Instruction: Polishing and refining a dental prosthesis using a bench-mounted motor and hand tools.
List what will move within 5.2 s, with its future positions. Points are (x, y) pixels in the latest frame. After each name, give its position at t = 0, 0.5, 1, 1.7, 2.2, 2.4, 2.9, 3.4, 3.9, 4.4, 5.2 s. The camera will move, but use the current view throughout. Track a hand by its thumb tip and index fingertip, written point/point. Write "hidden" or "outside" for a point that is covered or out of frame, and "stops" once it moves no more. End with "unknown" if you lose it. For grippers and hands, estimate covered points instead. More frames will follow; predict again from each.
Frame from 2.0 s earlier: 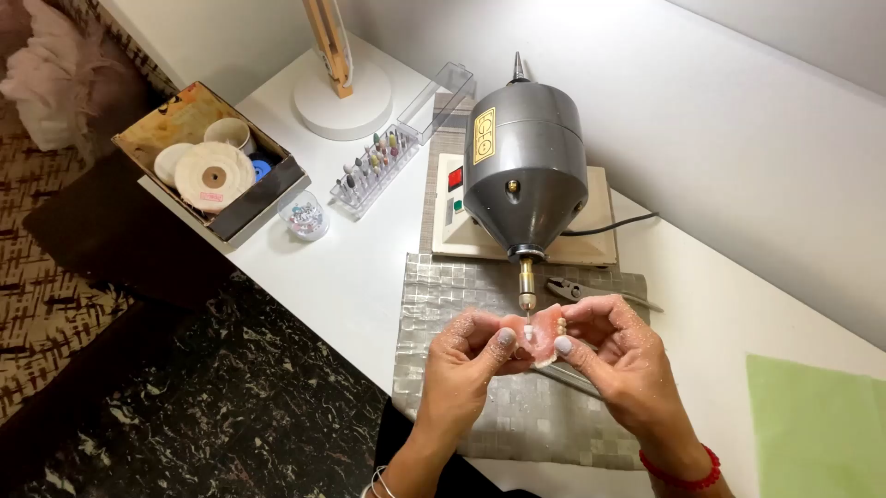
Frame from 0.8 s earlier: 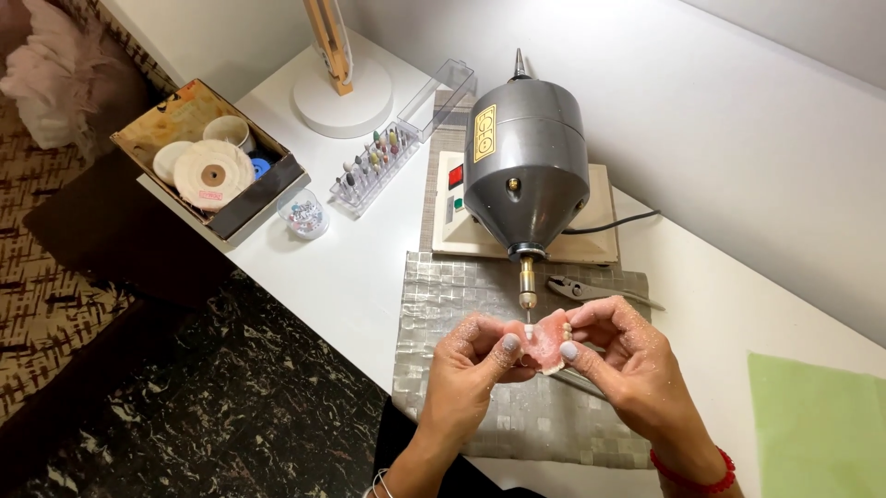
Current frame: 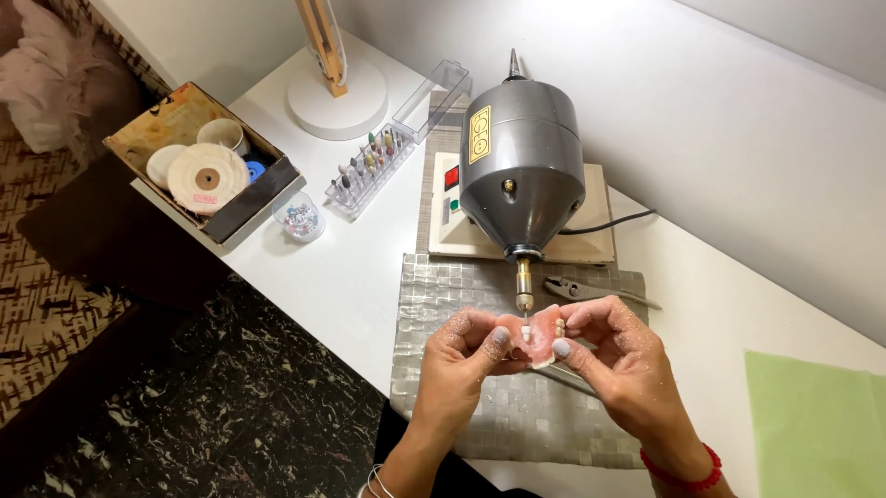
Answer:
pink denture with white teeth: (534, 338) (535, 334) (537, 332) (534, 333) (521, 351) (524, 350) (518, 350) (530, 347) (528, 356) (534, 354) (534, 348)
left hand: (507, 333)/(510, 335) (508, 329)/(514, 332) (510, 324)/(514, 330) (507, 326)/(509, 329) (500, 309)/(497, 351) (498, 317)/(509, 330) (473, 308)/(512, 332) (533, 359)/(537, 366) (511, 345)/(531, 350) (510, 342)/(537, 352) (511, 337)/(535, 350)
right hand: (557, 346)/(574, 336) (557, 341)/(575, 334) (557, 340)/(575, 332) (552, 345)/(571, 331) (539, 363)/(560, 359) (546, 361)/(563, 355) (539, 359)/(550, 334) (533, 317)/(538, 349) (543, 356)/(531, 351) (551, 356)/(537, 351) (552, 351)/(538, 342)

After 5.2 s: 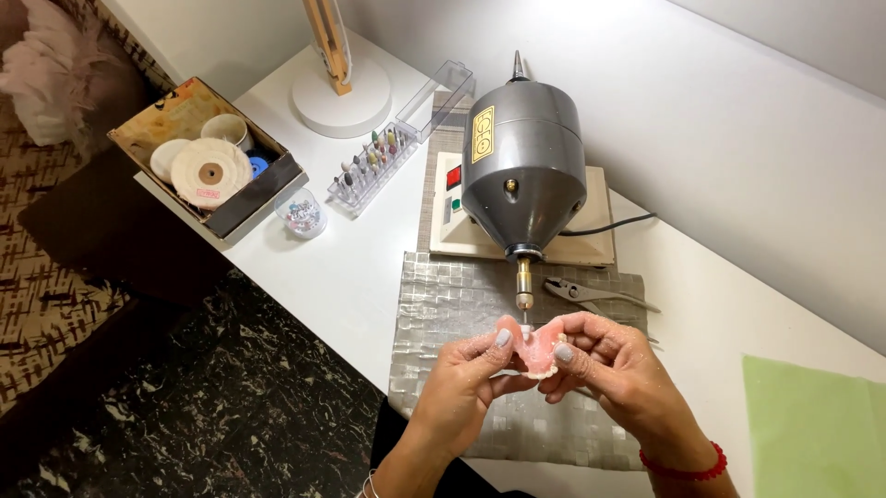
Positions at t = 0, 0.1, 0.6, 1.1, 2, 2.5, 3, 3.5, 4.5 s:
left hand: (511, 337)/(536, 351) (510, 337)/(537, 350) (505, 338)/(528, 353) (505, 339)/(532, 351) (510, 343)/(534, 348) (510, 337)/(533, 346) (504, 348)/(516, 323) (516, 354)/(535, 342) (490, 359)/(497, 328)
right hand: (552, 351)/(538, 342) (552, 350)/(537, 344) (546, 354)/(532, 352) (550, 351)/(532, 348) (553, 347)/(535, 344) (550, 342)/(532, 342) (548, 350)/(533, 344) (559, 354)/(542, 343) (542, 329)/(537, 344)

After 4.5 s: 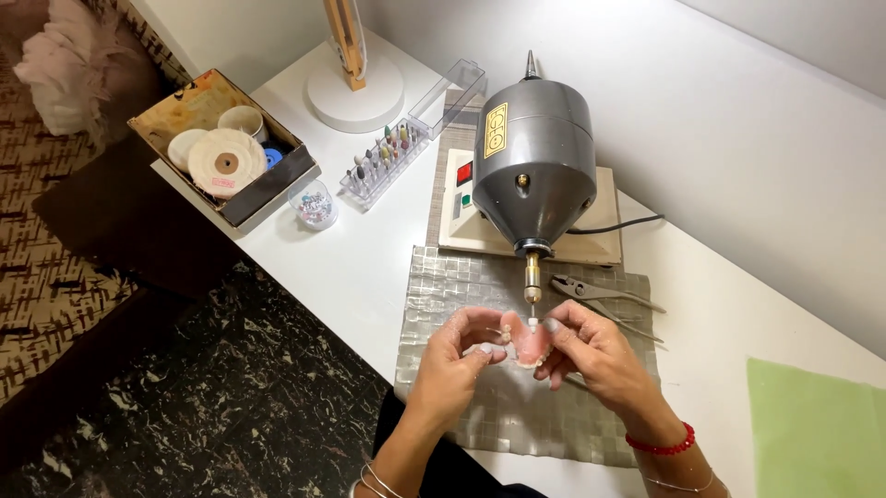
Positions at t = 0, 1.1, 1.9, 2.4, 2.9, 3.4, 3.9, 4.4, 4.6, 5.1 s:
pink denture with white teeth: (529, 342) (497, 355) stops
metal pliers: (591, 292) (591, 292) (591, 292) (591, 292) (591, 292) (587, 310) (602, 305) (567, 361) (533, 287) (568, 210)
steel combination wrench: (577, 383) (577, 383) (577, 383) (577, 383) (577, 383) (577, 383) (577, 383) (578, 377) (576, 376) (610, 367)
left hand: (497, 351)/(504, 321) (486, 232)/(462, 148) (73, 393)/(156, 350) outside unknown
right hand: (548, 323)/(543, 338) (587, 322)/(588, 295) (28, 473)/(16, 433) outside outside (599, 323)/(601, 306) (630, 321)/(623, 322) (596, 394)/(597, 389) (598, 392)/(592, 385) (625, 373)/(606, 357)

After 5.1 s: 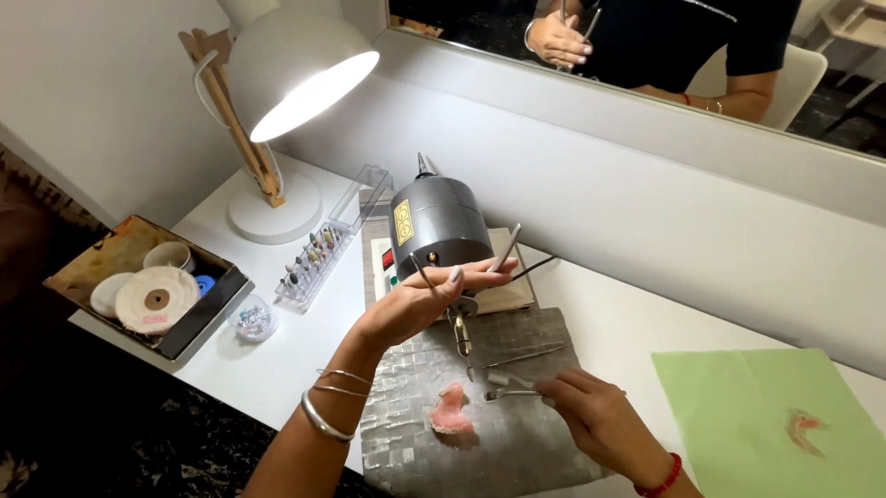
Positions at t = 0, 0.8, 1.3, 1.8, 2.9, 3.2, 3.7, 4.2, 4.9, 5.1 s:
metal pliers: (464, 284) (457, 288) (479, 286) (518, 313) (481, 324) (485, 323) (509, 374) (792, 429) (774, 441) (774, 441)
steel combination wrench: (537, 394) (514, 358) (535, 360) (549, 376) (566, 363) stops
left hand: (466, 275)/(508, 277) (440, 227)/(490, 224) (491, 216)/(511, 251) (566, 289)/(541, 314) (457, 320)/(471, 336) (449, 317)/(456, 343) (462, 314)/(476, 328) (462, 319)/(479, 333) (414, 396)/(412, 378) (402, 406)/(399, 383)
right hand: (555, 397)/(537, 388) (521, 365)/(509, 356) (543, 370)/(520, 363) (570, 394)/(548, 392) (497, 353)/(488, 343) (506, 342)/(503, 343) (542, 385)/(544, 387) (776, 446)/(806, 441) (612, 403)/(613, 388) (540, 410)/(542, 397)

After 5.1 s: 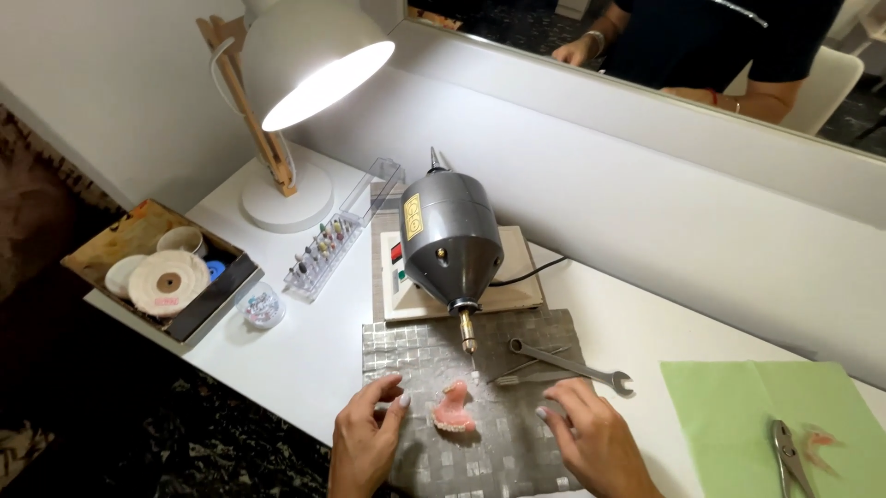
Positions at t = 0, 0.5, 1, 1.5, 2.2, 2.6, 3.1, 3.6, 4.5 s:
metal pliers: (788, 455) (788, 455) (788, 455) (788, 455) (784, 461) (724, 427) (420, 354) (464, 317) (280, 369)
steel combination wrench: (570, 367) (570, 367) (552, 359) (558, 360) (573, 368) stops
white-tipped polishing bur: (475, 373) (475, 373) (475, 373) (475, 373) (475, 373) (475, 373) (475, 373) (471, 366) (321, 360)
left hand: (404, 400)/(402, 377) (446, 428)/(434, 390) (444, 373)/(449, 357) (437, 384)/(441, 364) (500, 422)/(506, 411) (556, 412)/(596, 471) (447, 371)/(459, 400) (478, 335)/(470, 336) (320, 371)/(333, 388)
right hand: (544, 411)/(547, 399) (457, 410)/(456, 373) (562, 368)/(556, 366) (581, 371)/(573, 369) (777, 460)/(792, 457) (712, 442)/(716, 423) (508, 360)/(498, 369) (466, 367)/(466, 392) (316, 360)/(317, 358)

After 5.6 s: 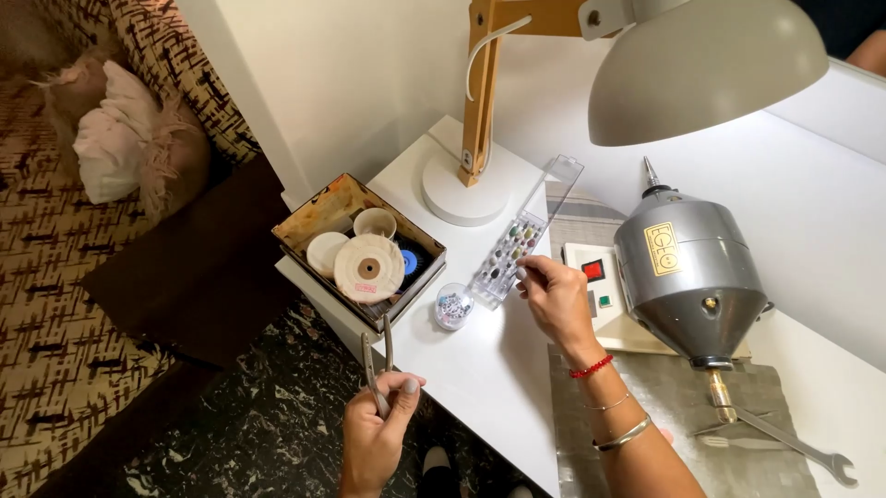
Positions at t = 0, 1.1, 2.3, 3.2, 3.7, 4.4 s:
metal pliers: (379, 373) (436, 304) (454, 291) (564, 246) (557, 266) (445, 314)
small round clear tub of bits: (453, 307) (461, 317) (479, 323) (590, 293) (577, 305) (447, 326)
clear round plastic lid: (453, 302) (465, 309) hidden hidden hidden (505, 319)
small thin polishing bit: hidden hidden hidden (622, 282) (605, 278) (765, 461)
left hand: (415, 383)/(427, 392) (448, 330)/(426, 287) (494, 342)/(453, 269) (597, 324)/(581, 251) (576, 331)/(565, 245) (461, 348)/(439, 299)
right hand: (524, 272)/(515, 266) (451, 329)/(462, 289) (511, 337)/(505, 312) (637, 283)/(626, 271) (620, 275)/(610, 279) (778, 470)/(767, 461)

